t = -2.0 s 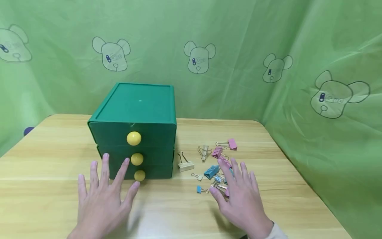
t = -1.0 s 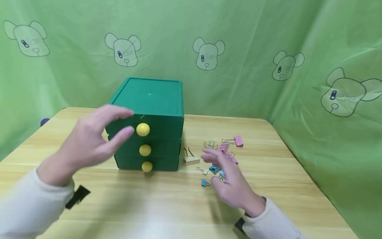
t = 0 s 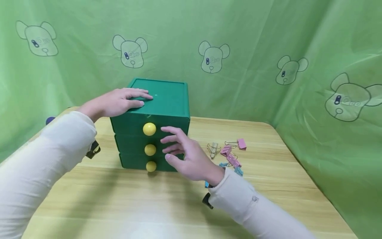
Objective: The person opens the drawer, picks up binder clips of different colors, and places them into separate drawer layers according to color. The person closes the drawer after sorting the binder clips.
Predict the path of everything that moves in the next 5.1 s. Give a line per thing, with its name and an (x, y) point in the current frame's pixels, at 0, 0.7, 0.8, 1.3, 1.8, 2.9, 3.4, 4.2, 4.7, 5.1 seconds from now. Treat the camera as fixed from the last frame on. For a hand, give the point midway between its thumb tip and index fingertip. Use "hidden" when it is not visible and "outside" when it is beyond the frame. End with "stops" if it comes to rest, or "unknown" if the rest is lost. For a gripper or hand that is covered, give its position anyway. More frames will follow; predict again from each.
green plastic drawer with yellow knob: (150, 125) (150, 125) (150, 125) (150, 125) (150, 126) (146, 142) (145, 149) (143, 155) stops
left hand: (157, 101) (155, 102) (153, 102) (147, 101) (143, 101) (141, 100) (141, 101) stops
right hand: (174, 141) (159, 133) (160, 133) (159, 134) (157, 135) (152, 163) (150, 175) (151, 182) (168, 175) (225, 156)

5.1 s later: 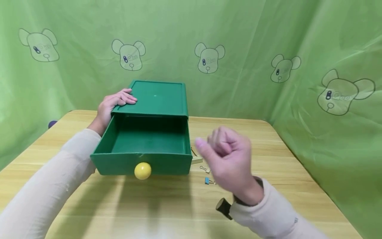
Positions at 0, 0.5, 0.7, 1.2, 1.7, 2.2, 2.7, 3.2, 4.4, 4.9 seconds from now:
right hand: (220, 149) (246, 132) (243, 151) (235, 136) (236, 140) (241, 152) (239, 156) stops

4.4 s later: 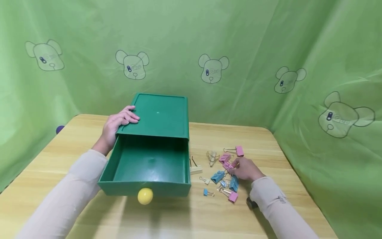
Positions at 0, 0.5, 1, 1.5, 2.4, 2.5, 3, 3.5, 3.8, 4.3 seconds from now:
large pink binder clip: (228, 167) (228, 166) (229, 165) (230, 162) (234, 162) (235, 162) (235, 160) (232, 157) (229, 154) (226, 150)
right hand: (239, 168) (240, 168) (240, 167) (242, 164) (245, 165) (245, 164) (244, 163) (241, 160) (240, 158) (237, 153)

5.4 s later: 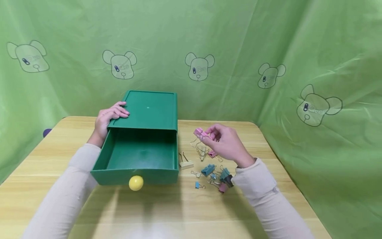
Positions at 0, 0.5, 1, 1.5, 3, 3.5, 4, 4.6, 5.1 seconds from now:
large pink binder clip: (201, 134) (195, 133) (188, 131) (183, 132) (167, 137) (164, 137) (160, 140) (163, 155) (163, 155)
right hand: (213, 137) (207, 137) (200, 135) (195, 135) (179, 139) (177, 139) (175, 140) (177, 138) (184, 136)

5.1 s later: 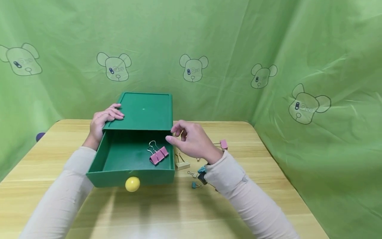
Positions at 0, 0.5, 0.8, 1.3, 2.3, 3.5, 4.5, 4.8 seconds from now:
right hand: (180, 136) (189, 134) (196, 134) (204, 134) (212, 141) (216, 151) (220, 155) (220, 150)

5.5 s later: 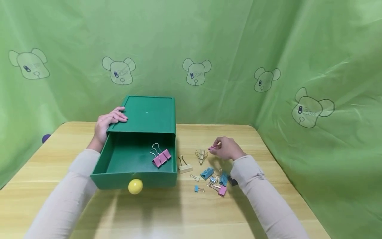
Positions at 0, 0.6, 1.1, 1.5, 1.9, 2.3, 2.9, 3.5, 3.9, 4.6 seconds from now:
pink binder clip: (213, 148) (211, 145) (209, 144) (208, 141) (206, 139) (204, 138) (201, 137) (198, 136) stops
right hand: (221, 150) (220, 148) (218, 146) (216, 145) (214, 142) (212, 140) (209, 140) (207, 138) stops

